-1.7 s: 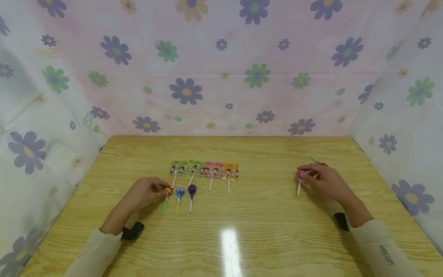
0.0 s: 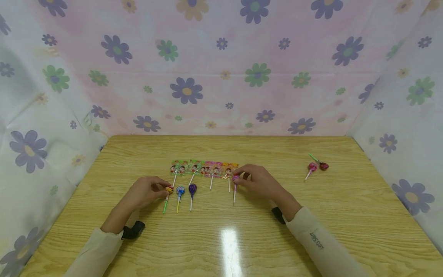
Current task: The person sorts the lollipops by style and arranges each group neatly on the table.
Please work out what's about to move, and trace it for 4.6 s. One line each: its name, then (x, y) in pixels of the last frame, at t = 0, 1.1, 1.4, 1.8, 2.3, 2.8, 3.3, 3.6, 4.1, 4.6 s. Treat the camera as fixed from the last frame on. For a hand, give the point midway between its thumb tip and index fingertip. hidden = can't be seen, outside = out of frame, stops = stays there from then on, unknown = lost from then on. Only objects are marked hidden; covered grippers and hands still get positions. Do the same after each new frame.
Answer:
pink round lollipop: (236, 183) (204, 193) stops
right hand: (237, 179) (205, 190) (204, 192) (204, 192) (207, 190) (234, 181) (274, 172) (296, 169) (314, 166) (314, 167)

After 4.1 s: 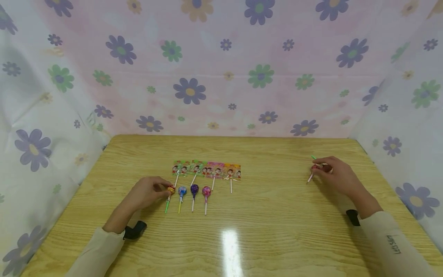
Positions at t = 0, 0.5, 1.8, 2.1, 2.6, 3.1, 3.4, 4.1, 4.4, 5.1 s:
pink round lollipop: (314, 170) (314, 171) (314, 173) (314, 172) (307, 174) (294, 176) (286, 178) (266, 181) (257, 183) (235, 187)
right hand: (317, 168) (317, 169) (317, 170) (317, 170) (311, 171) (298, 173) (290, 174) (268, 178) (259, 180) (237, 185)

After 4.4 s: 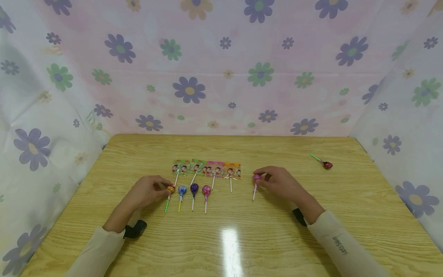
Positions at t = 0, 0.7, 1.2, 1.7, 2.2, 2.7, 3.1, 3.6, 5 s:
pink round lollipop: (257, 182) (235, 186) (223, 191) (219, 192) stops
right hand: (259, 179) (237, 184) (224, 188) (221, 190) (222, 189) (250, 181) (275, 175) (300, 170) (332, 166)

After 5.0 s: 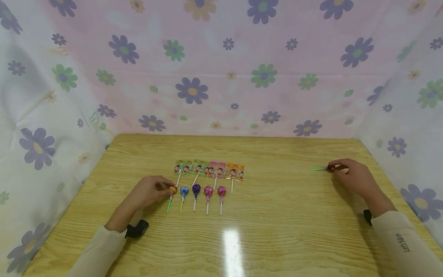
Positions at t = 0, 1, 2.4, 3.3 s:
dark red lollipop with green stick: (326, 168) (329, 169) (302, 173) hidden
right hand: (335, 168) (336, 165) (308, 169) unknown

